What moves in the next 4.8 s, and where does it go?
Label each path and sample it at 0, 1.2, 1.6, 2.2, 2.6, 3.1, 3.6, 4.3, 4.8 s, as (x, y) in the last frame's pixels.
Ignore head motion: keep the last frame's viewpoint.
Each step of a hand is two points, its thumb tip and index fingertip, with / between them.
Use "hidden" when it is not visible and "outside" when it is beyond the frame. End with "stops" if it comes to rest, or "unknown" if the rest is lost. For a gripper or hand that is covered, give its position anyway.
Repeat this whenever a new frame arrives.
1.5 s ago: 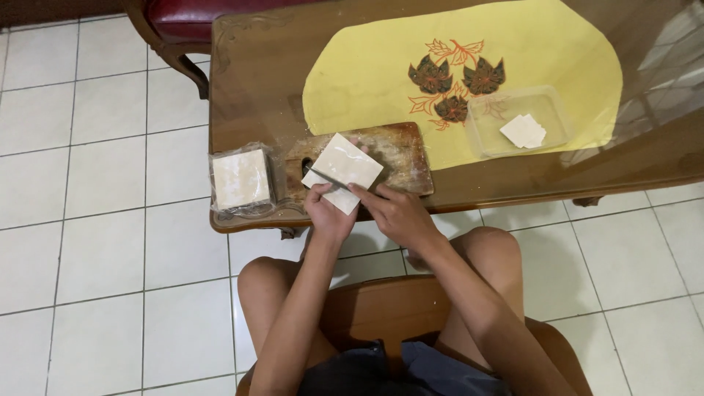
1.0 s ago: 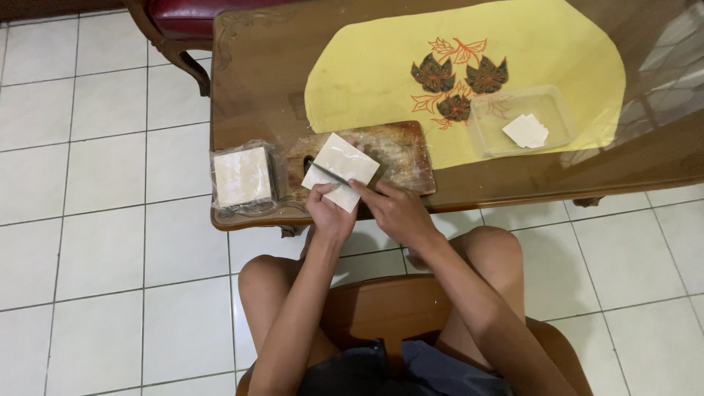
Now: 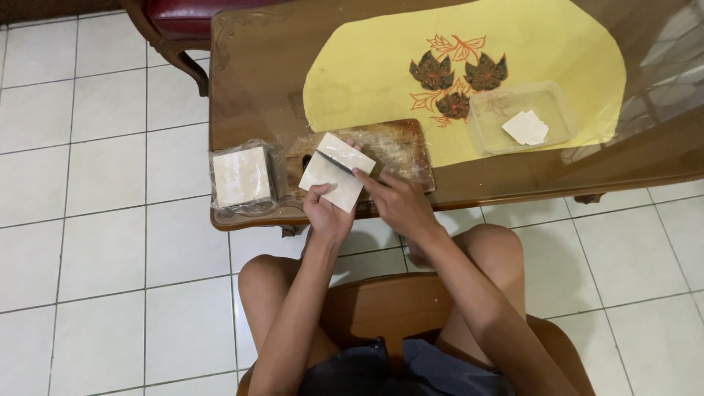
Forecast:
left hand: (328, 176)/(336, 148) (326, 174)/(334, 148) (327, 176)/(335, 152) (327, 175)/(334, 153) (325, 176)/(333, 152) (324, 172)/(332, 147) (324, 173)/(331, 146) (321, 172)/(328, 152) (320, 178)/(326, 159)

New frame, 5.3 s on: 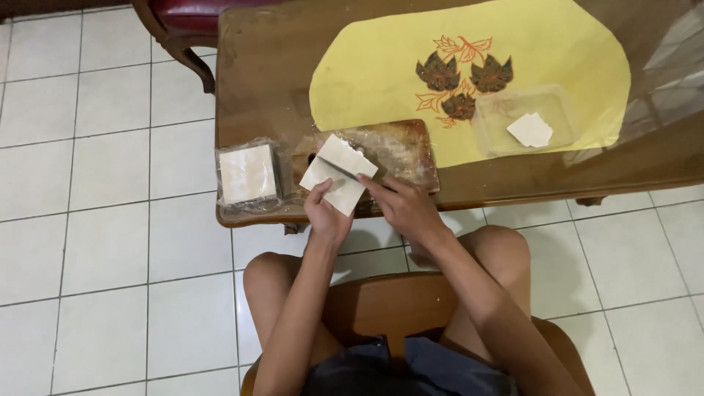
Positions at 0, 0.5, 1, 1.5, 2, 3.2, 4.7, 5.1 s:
black-handled knife: (359, 179) (368, 168) (352, 183) (369, 166) (359, 181) (370, 168) (371, 170) (361, 187)
right hand: (379, 190)/(356, 178) (380, 180)/(358, 165) (372, 196)/(348, 182) (383, 178)/(361, 161) (376, 192)/(355, 177) (381, 182)/(365, 172) (383, 185)/(365, 170) (378, 196)/(355, 185)

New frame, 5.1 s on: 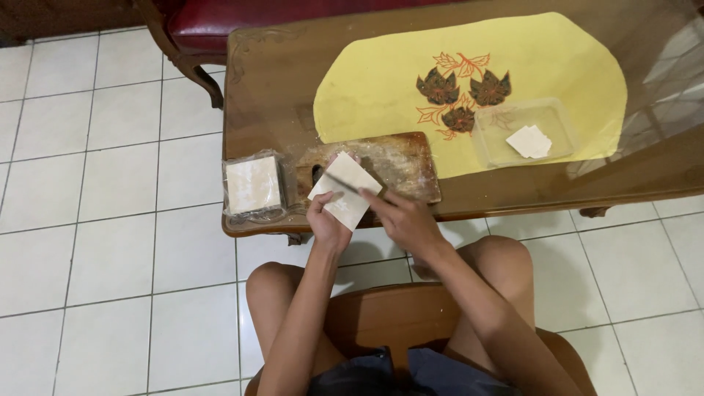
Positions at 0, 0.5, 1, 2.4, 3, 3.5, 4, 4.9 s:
black-handled knife: (363, 195) (369, 185) (367, 187) (369, 185) (369, 184) (374, 177) (374, 179) (376, 188)
left hand: (332, 183)/(342, 164) (331, 188)/(339, 169) (334, 188)/(342, 170) (327, 182)/(337, 160) (329, 190)/(338, 171) (328, 181)/(338, 159) (331, 188)/(333, 153) (325, 185)/(338, 158)
right hand: (380, 204)/(357, 193) (384, 197)/(362, 182) (378, 200)/(358, 186) (384, 197)/(364, 183) (385, 195)/(366, 184) (388, 191)/(369, 179) (388, 191)/(368, 179) (389, 199)/(372, 186)

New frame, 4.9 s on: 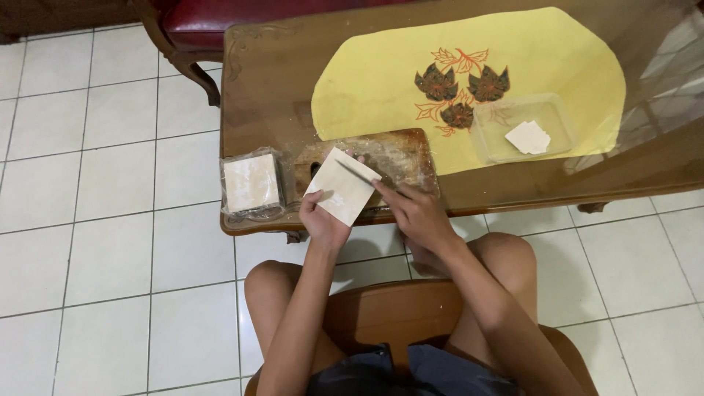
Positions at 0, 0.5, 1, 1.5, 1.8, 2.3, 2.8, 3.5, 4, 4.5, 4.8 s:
black-handled knife: (375, 185) (369, 190) (375, 180) (375, 179) (371, 188) (381, 172) (364, 198) (373, 184) (382, 172) (364, 194) (364, 193)
left hand: (324, 183)/(337, 155) (332, 193)/(341, 151) (330, 192)/(341, 151) (332, 187)/(339, 159) (328, 189)/(336, 164) (330, 191)/(338, 169) (330, 184)/(339, 160) (330, 186)/(338, 163) (328, 188)/(336, 166) (331, 181)/(341, 157) (334, 190)/(343, 171)
right hand: (388, 197)/(371, 184) (385, 199)/(364, 188) (387, 198)/(370, 182) (388, 194)/(371, 180) (383, 200)/(362, 187) (391, 189)/(374, 175) (380, 206)/(359, 196) (388, 200)/(370, 186) (391, 191)/(375, 176) (381, 204)/(359, 191) (380, 202)/(357, 189)

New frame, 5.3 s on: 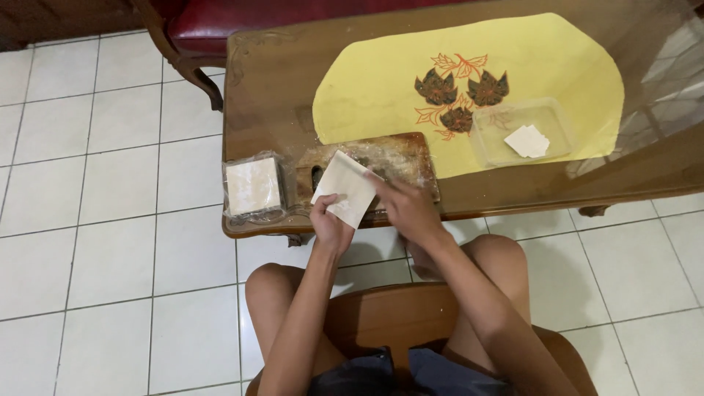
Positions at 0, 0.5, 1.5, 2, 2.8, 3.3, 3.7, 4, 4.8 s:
square dough wrapper: (345, 190) (348, 190) (345, 188) (343, 187) (346, 189) (372, 177) (388, 182) (382, 197) (344, 184)
black-handled knife: (371, 177) (371, 183) (380, 177) (364, 199) (387, 175) (419, 152) (390, 128) (360, 149) (372, 198)
left hand: (336, 192)/(345, 175) (337, 190)/(349, 174) (332, 188)/(341, 168) (331, 182)/(341, 157) (335, 184)/(343, 161) (329, 188)/(356, 168) (322, 181)/(377, 174) (339, 178)/(381, 180) (339, 186)/(346, 165)
right hand: (383, 192)/(363, 177) (378, 199)/(363, 185) (392, 193)/(373, 178) (382, 211)/(361, 200) (395, 186)/(384, 162) (399, 166)/(425, 134) (386, 160)/(380, 99) (367, 171)/(337, 120) (371, 202)/(374, 161)

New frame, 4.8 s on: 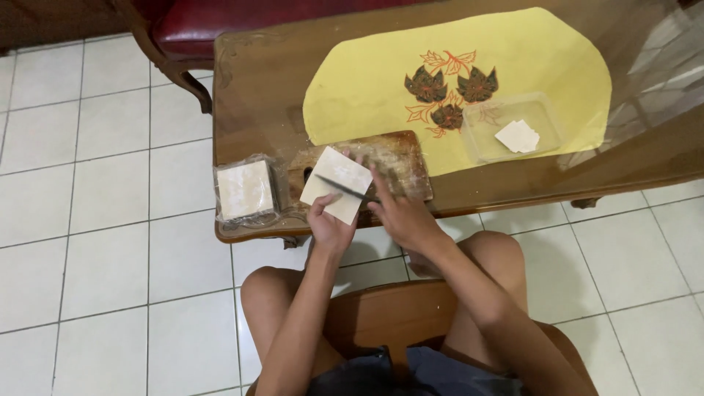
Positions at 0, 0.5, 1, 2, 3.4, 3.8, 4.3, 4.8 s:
black-handled knife: (365, 198) (367, 195) (366, 194) (374, 186) (373, 192) (371, 193) (371, 192) (377, 182)
right hand: (364, 202)/(366, 161) (368, 200)/(376, 162) (370, 198)/(376, 164) (374, 192)/(381, 154) (377, 197)/(382, 162) (374, 196)/(378, 160) (371, 196)/(377, 158) (382, 191)/(389, 153)

